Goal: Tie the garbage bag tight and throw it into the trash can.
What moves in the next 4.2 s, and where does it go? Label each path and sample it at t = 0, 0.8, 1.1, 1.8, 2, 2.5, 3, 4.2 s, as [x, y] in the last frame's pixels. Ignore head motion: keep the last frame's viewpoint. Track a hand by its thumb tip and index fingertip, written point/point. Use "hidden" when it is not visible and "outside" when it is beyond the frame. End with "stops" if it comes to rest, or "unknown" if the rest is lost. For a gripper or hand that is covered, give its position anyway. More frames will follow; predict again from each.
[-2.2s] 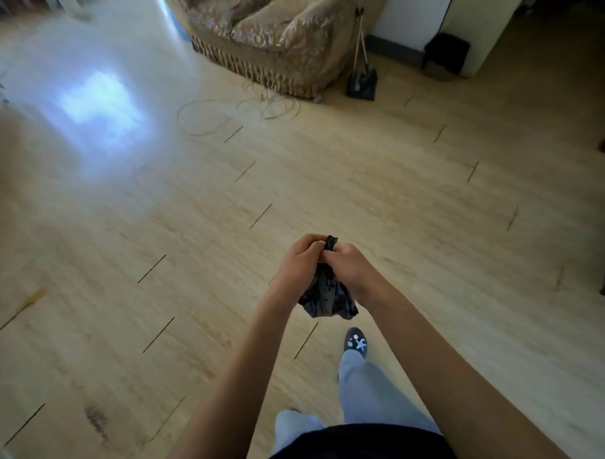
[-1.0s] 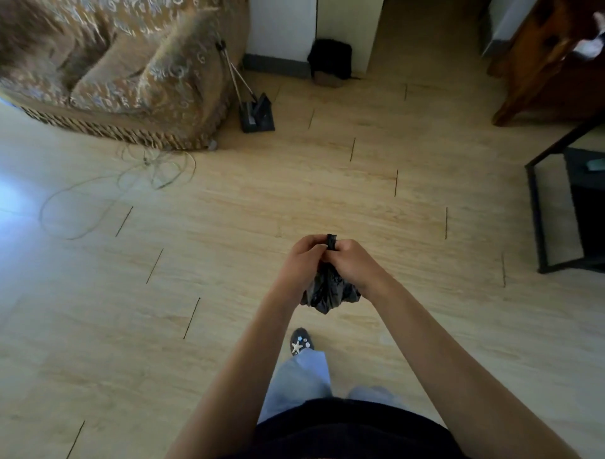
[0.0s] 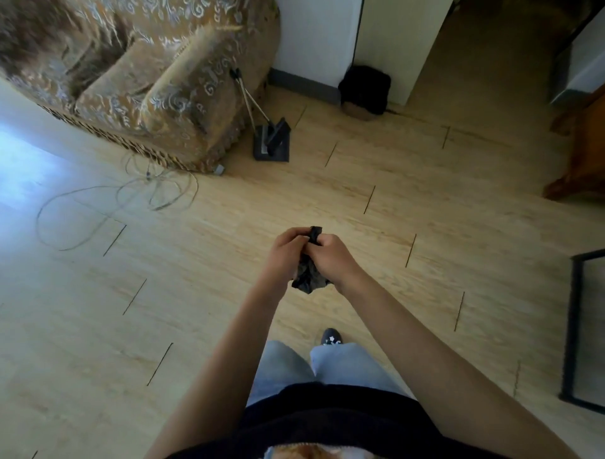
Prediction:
small tied black garbage bag: [308, 273] [336, 128] [340, 83] [385, 13] outside outside outside [378, 50]
left hand: [301, 238]/[314, 233] [336, 96]/[348, 99] [340, 58]/[350, 61] outside outside outside outside [379, 60]/[372, 53]
right hand: [303, 245]/[300, 255] [341, 98]/[335, 105] [342, 62]/[339, 67] outside outside outside outside [381, 40]/[379, 37]

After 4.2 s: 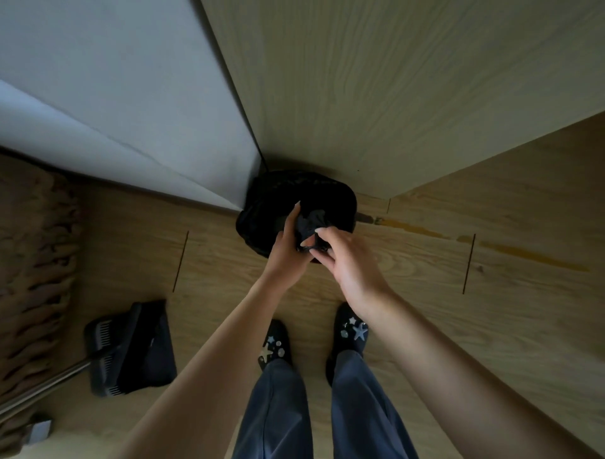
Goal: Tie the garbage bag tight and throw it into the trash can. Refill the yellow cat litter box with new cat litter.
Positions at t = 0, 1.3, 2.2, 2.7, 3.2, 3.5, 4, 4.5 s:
small tied black garbage bag: [311, 226] [291, 223] [291, 223] hidden hidden hidden hidden hidden
left hand: [320, 242]/[298, 201] [298, 242]/[296, 225] [265, 257]/[278, 257] [209, 303]/[228, 299] [45, 443]/[63, 441] outside unknown
right hand: [316, 234]/[307, 240] [309, 231]/[305, 234] [319, 258]/[308, 250] [282, 297]/[257, 292] [213, 403]/[159, 422] outside unknown

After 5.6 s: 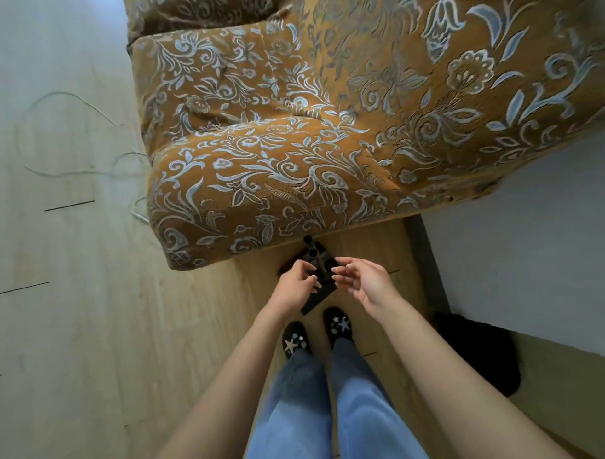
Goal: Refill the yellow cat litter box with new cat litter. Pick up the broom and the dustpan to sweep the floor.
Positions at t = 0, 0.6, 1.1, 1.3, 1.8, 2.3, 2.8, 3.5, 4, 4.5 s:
dark gray long-handled dustpan: [315, 289] [315, 289] [315, 287] [316, 288] [322, 273] [321, 272] [316, 279] [290, 289] [273, 313] [262, 342]
gray broom with metal handle: [320, 263] [320, 263] [316, 267] [317, 268] [338, 289] [334, 289] [341, 295] [319, 275] [295, 284] [267, 309]
left hand: [310, 276]/[314, 270] [315, 262]/[306, 254] [317, 261]/[309, 256] [318, 259]/[309, 260] [320, 254]/[315, 250] [313, 254]/[310, 254] [297, 272]/[291, 281] [256, 310]/[256, 325] [216, 405]/[229, 414] outside
right hand: [350, 270]/[336, 261] [327, 249]/[325, 252] [301, 244]/[309, 247] [303, 241]/[313, 244] [337, 274]/[337, 277] [342, 306]/[340, 307] [374, 333]/[373, 333] [356, 315]/[350, 321] [361, 341]/[361, 356] [331, 396]/[347, 417]

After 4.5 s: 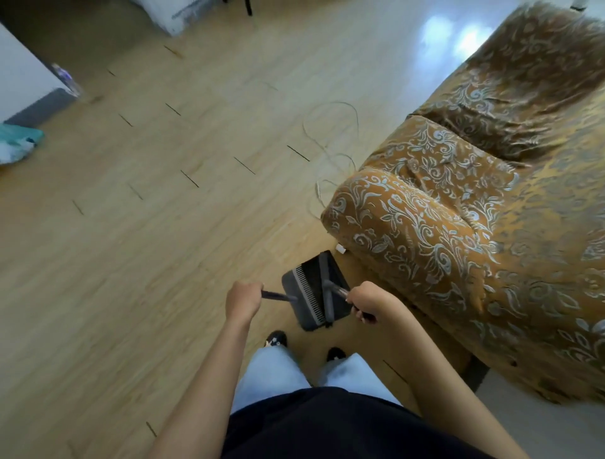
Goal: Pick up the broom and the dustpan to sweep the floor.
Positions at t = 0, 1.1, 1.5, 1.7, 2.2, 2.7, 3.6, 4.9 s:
dark gray long-handled dustpan: [312, 292] [111, 282] [83, 261] [67, 236] [19, 209] outside outside outside
gray broom with metal handle: [328, 287] [114, 272] [87, 244] [72, 219] [15, 190] outside outside outside
left hand: [260, 287]/[263, 298] [56, 305]/[69, 309] [34, 290]/[40, 293] [24, 268]/[28, 271] outside outside outside outside
right hand: [351, 298]/[350, 308] [148, 262]/[139, 268] [116, 227]/[108, 233] [100, 204]/[94, 208] [39, 176]/[31, 179] outside outside outside

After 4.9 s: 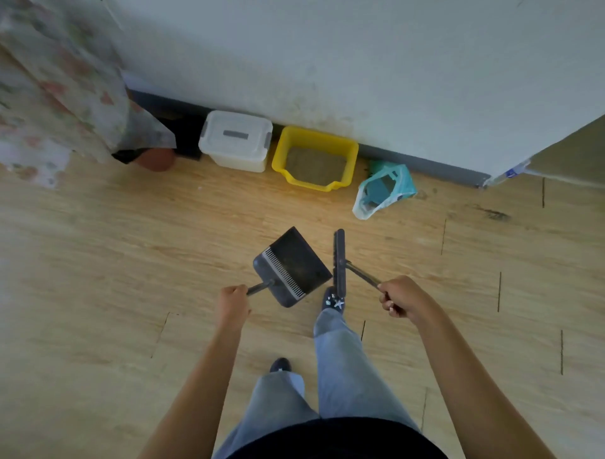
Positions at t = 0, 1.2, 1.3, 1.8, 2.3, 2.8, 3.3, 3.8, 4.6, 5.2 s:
dark gray long-handled dustpan: [290, 268] [301, 219] [300, 218] [297, 225] [278, 227] [249, 227] [238, 231] [221, 238] [195, 246] [196, 248]
gray broom with metal handle: [341, 263] [400, 212] [393, 212] [352, 218] [321, 211] [327, 199] [278, 209] [249, 217] [233, 202] [230, 234]
left hand: [242, 290]/[250, 296] [262, 251]/[265, 252] [261, 251]/[264, 252] [258, 252]/[261, 253] [237, 257]/[240, 257] [210, 259]/[213, 259] [201, 262]/[204, 262] [187, 269]/[192, 270] [163, 283]/[168, 282] [161, 288]/[167, 288]
right hand: [382, 290]/[380, 294] [417, 231]/[414, 230] [407, 228]/[404, 230] [347, 247]/[351, 248] [346, 237]/[344, 241] [343, 219]/[344, 221] [282, 239]/[285, 240] [276, 234]/[277, 239] [255, 226]/[259, 221] [259, 264]/[260, 252]

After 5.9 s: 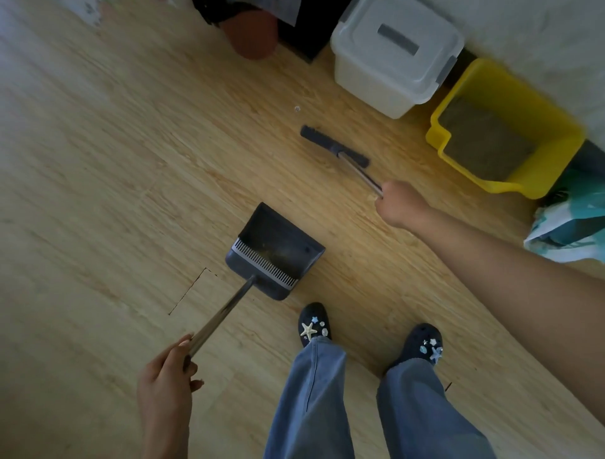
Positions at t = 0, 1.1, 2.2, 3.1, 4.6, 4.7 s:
dark gray long-handled dustpan: [273, 252] [240, 232] [383, 305] [357, 350] [355, 372] [358, 373]
gray broom with metal handle: [337, 149] [329, 271] [493, 293] [447, 328] [458, 327] [456, 331]
left hand: [185, 341]/[196, 332] [121, 345]/[137, 335] [292, 374]/[297, 366] [279, 396]/[287, 399] [308, 393]/[304, 405] [313, 390]/[309, 400]
right hand: [379, 198]/[380, 203] [419, 344]/[392, 305] [592, 382]/[578, 355] [441, 413]/[445, 395] [483, 392]/[480, 381] [473, 398]/[471, 384]

